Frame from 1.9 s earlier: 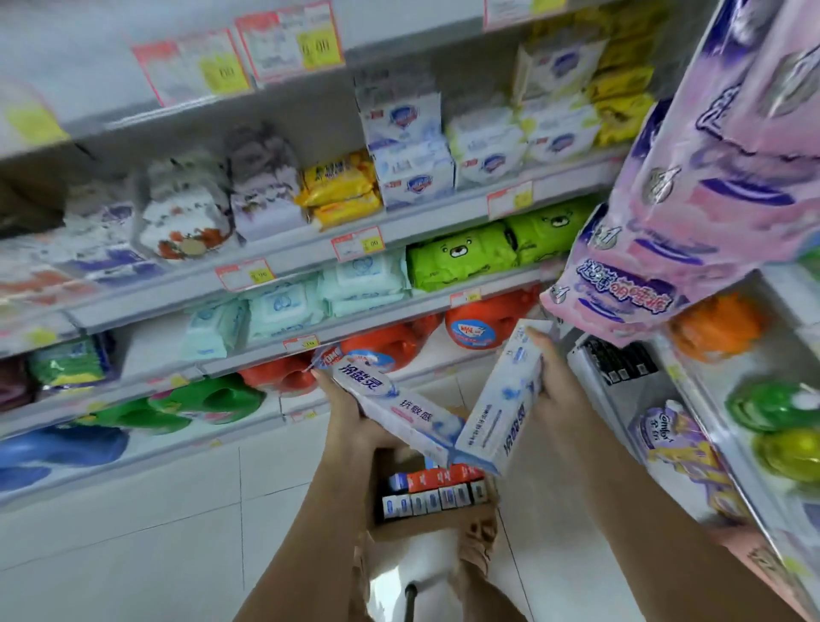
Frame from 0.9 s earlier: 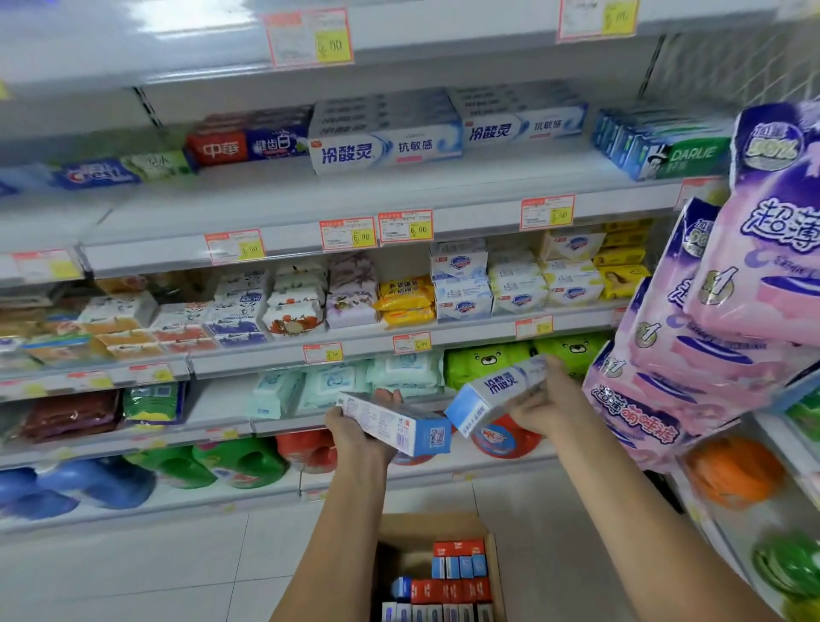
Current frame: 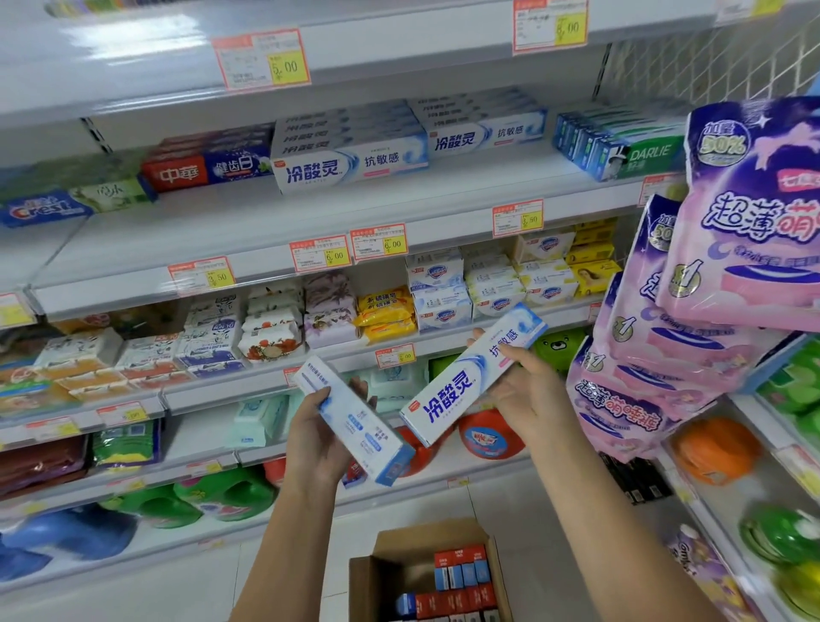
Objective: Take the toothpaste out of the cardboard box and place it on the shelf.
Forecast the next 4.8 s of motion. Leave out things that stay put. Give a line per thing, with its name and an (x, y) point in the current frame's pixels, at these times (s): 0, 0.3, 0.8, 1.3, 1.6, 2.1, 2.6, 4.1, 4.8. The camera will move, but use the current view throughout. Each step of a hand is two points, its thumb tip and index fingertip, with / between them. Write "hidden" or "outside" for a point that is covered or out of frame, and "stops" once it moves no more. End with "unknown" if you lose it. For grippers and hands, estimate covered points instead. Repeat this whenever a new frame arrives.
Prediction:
white and blue toothpaste box: (355, 421) (362, 408) (343, 423) (388, 416) (409, 406) (392, 357) (380, 363) (509, 232) (514, 128)
white and blue toothpaste box: (471, 375) (479, 375) (471, 382) (492, 391) (464, 400) (493, 358) (491, 346) (529, 256) (504, 153)
left hand: (340, 389)/(342, 377) (341, 370)/(350, 364) (320, 364)/(350, 368) (372, 382)/(385, 391) (396, 364)/(409, 371) (382, 360)/(379, 358) (399, 362)/(396, 367) (542, 274)/(527, 267) (494, 162)/(476, 134)
right hand: (497, 349)/(491, 327) (501, 342)/(491, 327) (490, 340)/(478, 332) (469, 329)/(455, 351) (439, 342)/(427, 359) (517, 322)/(509, 324) (514, 337)/(520, 335) (541, 222)/(556, 196) (551, 183)/(549, 186)

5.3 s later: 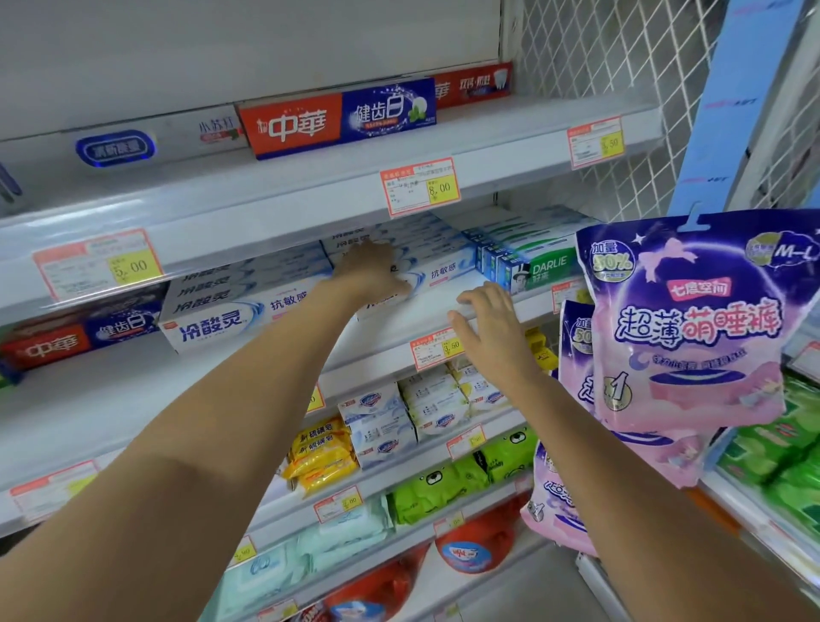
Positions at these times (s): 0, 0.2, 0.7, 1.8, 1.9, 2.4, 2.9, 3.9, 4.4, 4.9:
white and blue toothpaste box: (423, 253) (409, 259) (402, 258) stops
left hand: (416, 285)/(393, 271) (398, 307)/(376, 261) (390, 289)/(371, 248) outside outside outside outside outside outside outside
right hand: (452, 310)/(459, 298) (454, 312)/(459, 300) (454, 311)/(460, 303) outside outside outside outside outside outside outside

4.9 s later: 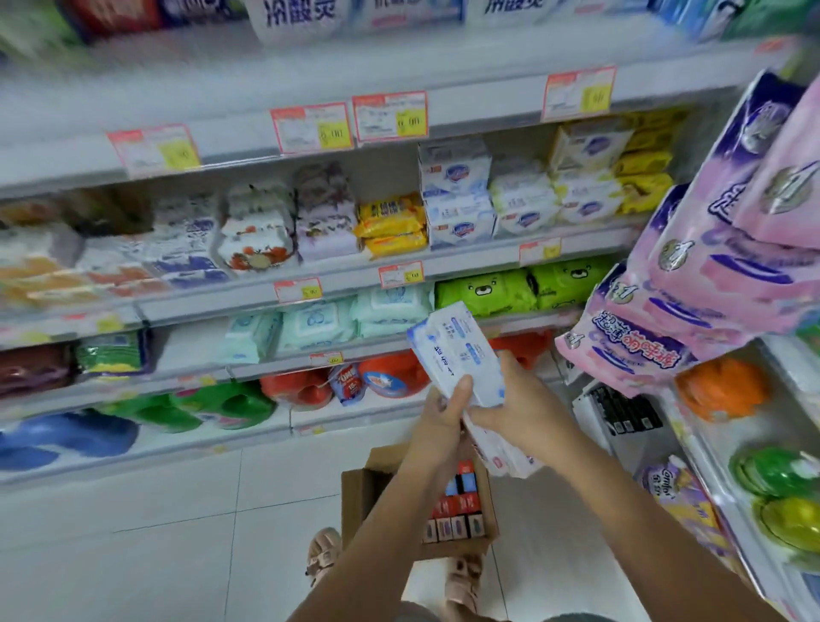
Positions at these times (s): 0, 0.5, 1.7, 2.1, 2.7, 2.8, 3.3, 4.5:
white and blue toothpaste box: (451, 372) (419, 363) (384, 354) (428, 301) outside outside outside outside
white and blue toothpaste box: (484, 378) (517, 341) (427, 368) (463, 315) outside outside (596, 21) outside
left hand: (471, 378)/(475, 374) (433, 363)/(434, 359) (410, 326)/(421, 335) (501, 308)/(476, 280) (495, 51)/outside (495, 36)/outside (550, 35)/outside (561, 131)/(561, 96)
right hand: (463, 408)/(477, 369) (523, 352)/(480, 342) (423, 347)/(412, 331) (478, 276)/(456, 266) (612, 37)/outside (643, 26)/outside (621, 86)/(670, 7) (588, 189)/(599, 191)

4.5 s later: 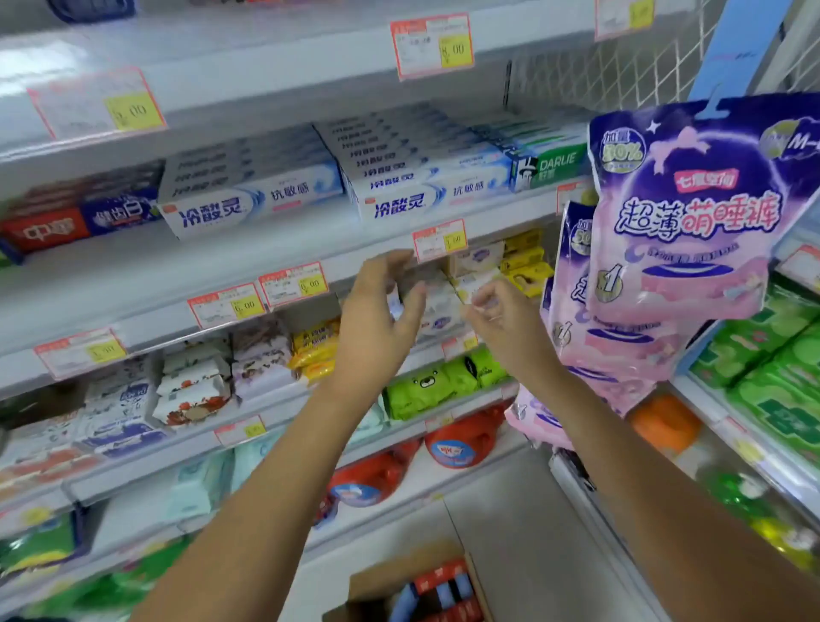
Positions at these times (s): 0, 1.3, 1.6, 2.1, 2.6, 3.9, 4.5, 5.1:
white and blue toothpaste box: (445, 595) (445, 595) (446, 591) (420, 600) (445, 603) (402, 459) (383, 437) (393, 447)
white and blue toothpaste box: (464, 585) (464, 585) (458, 582) (437, 593) (447, 576) (524, 435) (510, 414) (498, 478)
left hand: (419, 283)/(413, 256) outside/(345, 609) outside/(346, 607) outside (393, 578)/(440, 570) (392, 410)/(413, 433) (382, 390)/(403, 409) (407, 443)/(410, 417)
right hand: (462, 308)/(472, 307) (430, 603)/(464, 576) (437, 597)/(465, 576) (420, 609)/(447, 586) (451, 613)/(455, 565) (516, 448)/(499, 413) (515, 476)/(485, 412) (530, 456)/(498, 437)

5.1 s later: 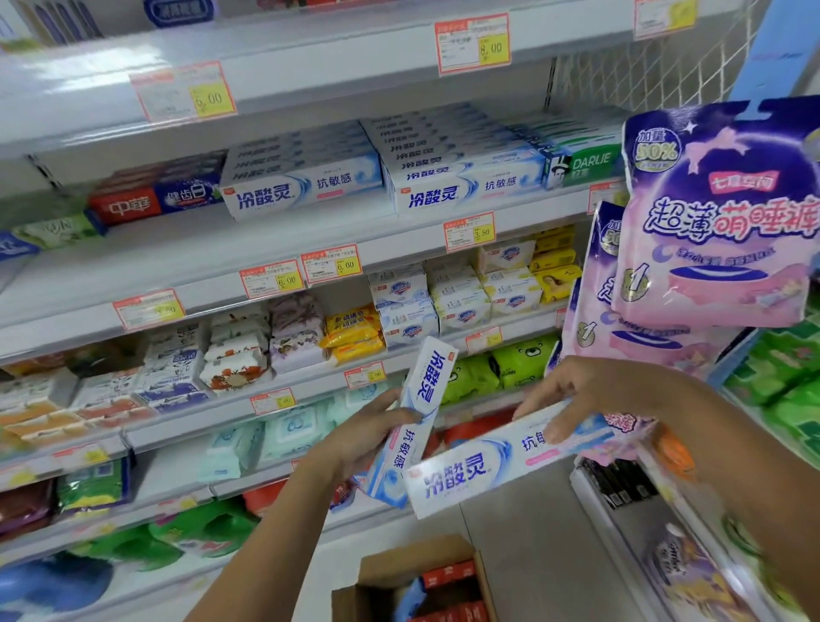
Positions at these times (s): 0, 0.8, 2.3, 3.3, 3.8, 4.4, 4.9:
white and blue toothpaste box: (410, 421) (402, 386) (435, 131) (456, 118) stops
white and blue toothpaste box: (506, 455) (452, 350) (443, 153) (461, 141) stops
left hand: (423, 419)/(429, 398) (377, 376)/(395, 374) (424, 166)/(369, 136) (434, 158)/(408, 120) (388, 186)/(365, 160) (371, 506)/(354, 516) outside/(396, 607)
right hand: (538, 436)/(510, 419) (484, 365)/(473, 349) (506, 136)/(512, 114) (516, 182)/(522, 144) (501, 206)/(505, 203) (451, 521)/(452, 515) (444, 606)/(449, 602)

